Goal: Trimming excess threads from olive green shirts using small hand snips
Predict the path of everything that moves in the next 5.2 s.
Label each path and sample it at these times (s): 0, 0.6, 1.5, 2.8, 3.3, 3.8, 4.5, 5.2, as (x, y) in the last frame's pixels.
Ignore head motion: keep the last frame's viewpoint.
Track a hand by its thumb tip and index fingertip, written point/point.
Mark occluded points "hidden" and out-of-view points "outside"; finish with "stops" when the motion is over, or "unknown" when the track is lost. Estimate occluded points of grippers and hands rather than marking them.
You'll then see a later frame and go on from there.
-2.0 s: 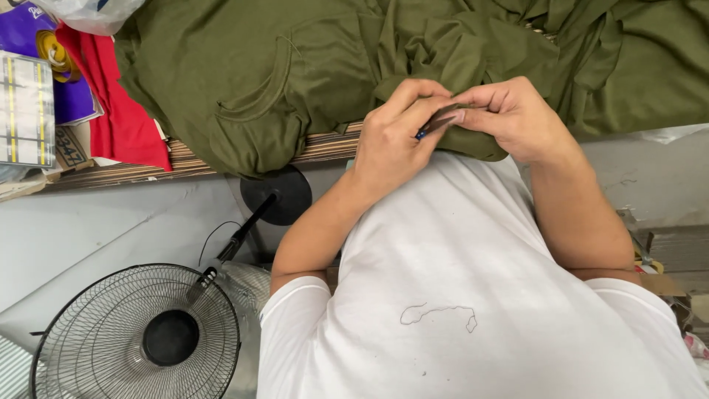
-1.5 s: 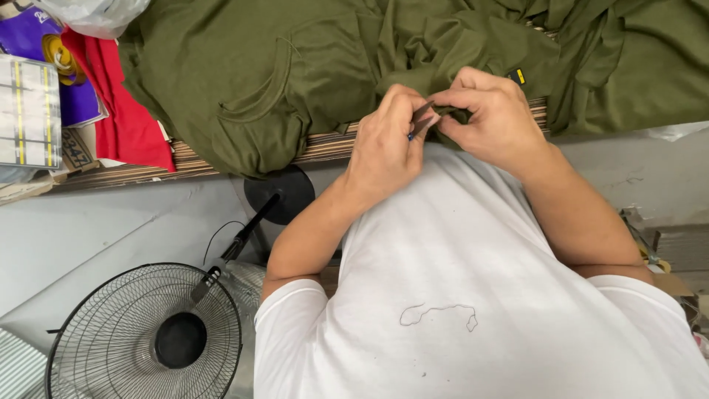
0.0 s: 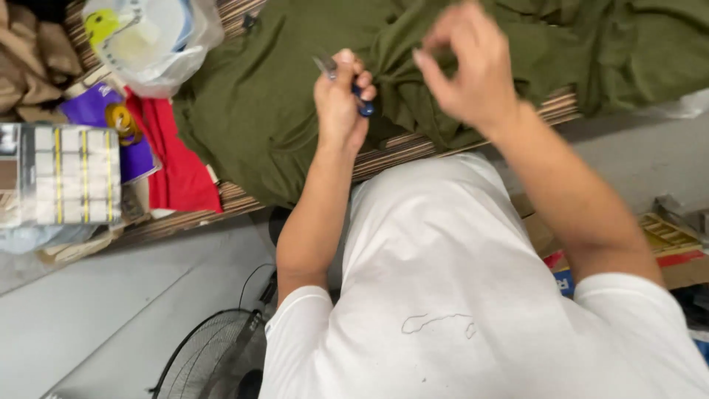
small thread snips with blue handle: (345, 88) (350, 59) (377, 89) (347, 60) (344, 64) (352, 70) (357, 82) (359, 63)
crumpled olive green shirt: (443, 72) (453, 60) (448, 52) (468, 54) (469, 49) (466, 47) (502, 55) (498, 51)
left hand: (352, 50)/(354, 57) (372, 57)/(368, 69) (380, 93)/(367, 94) (382, 59)/(353, 72) (378, 59)/(350, 73) (383, 60)/(357, 80) (357, 34)/(357, 65) (380, 20)/(359, 65)
right hand: (411, 69)/(426, 65) (386, 95)/(398, 95) (392, 101)/(397, 96) (386, 91)/(391, 76) (402, 82)/(404, 78) (397, 80)/(393, 70) (425, 85)/(424, 79) (455, 84)/(414, 66)

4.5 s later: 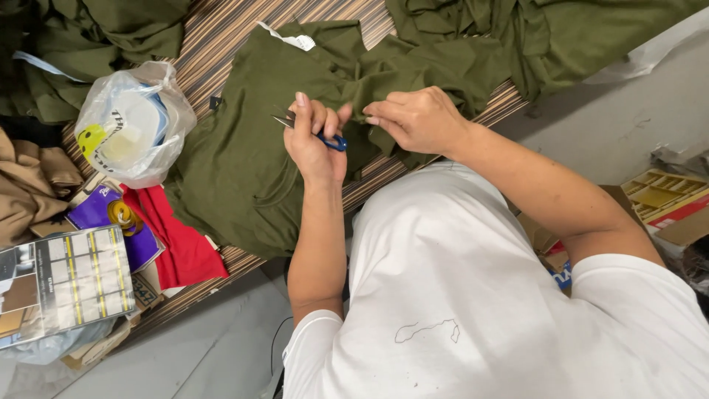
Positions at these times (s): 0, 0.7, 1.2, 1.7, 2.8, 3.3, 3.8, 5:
small thread snips with blue handle: (311, 132) (304, 117) (295, 110) (206, 153) (295, 142) (376, 61) (357, 105) (391, 138)
crumpled olive green shirt: (427, 78) (425, 75) (418, 75) (414, 87) (400, 101) (421, 96) (419, 93) (408, 95)
left hand: (300, 94)/(307, 118) (310, 79)/(306, 119) (285, 80)/(303, 116) (194, 127)/(218, 153) (309, 137)/(293, 140) (377, 71)/(378, 64) (370, 99)/(362, 89) (405, 138)/(388, 126)
right hand: (370, 119)/(369, 114) (399, 111)/(357, 106) (389, 113)/(399, 107) (436, 64)/(440, 63) unknown

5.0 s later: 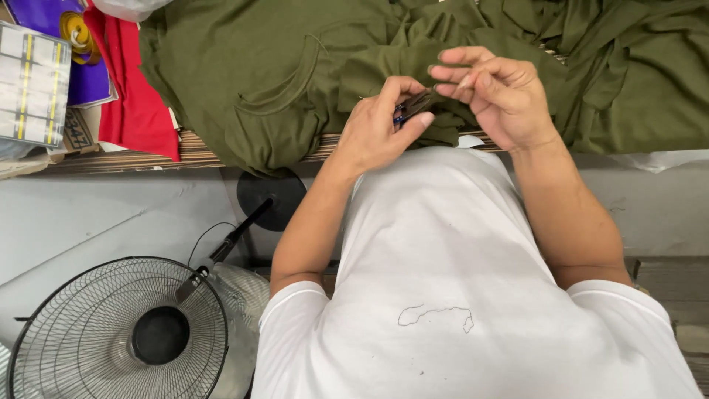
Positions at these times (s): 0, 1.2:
left hand: (427, 117)/(417, 94) (397, 89)/(402, 79)
right hand: (476, 77)/(466, 82) (416, 88)/(418, 82)

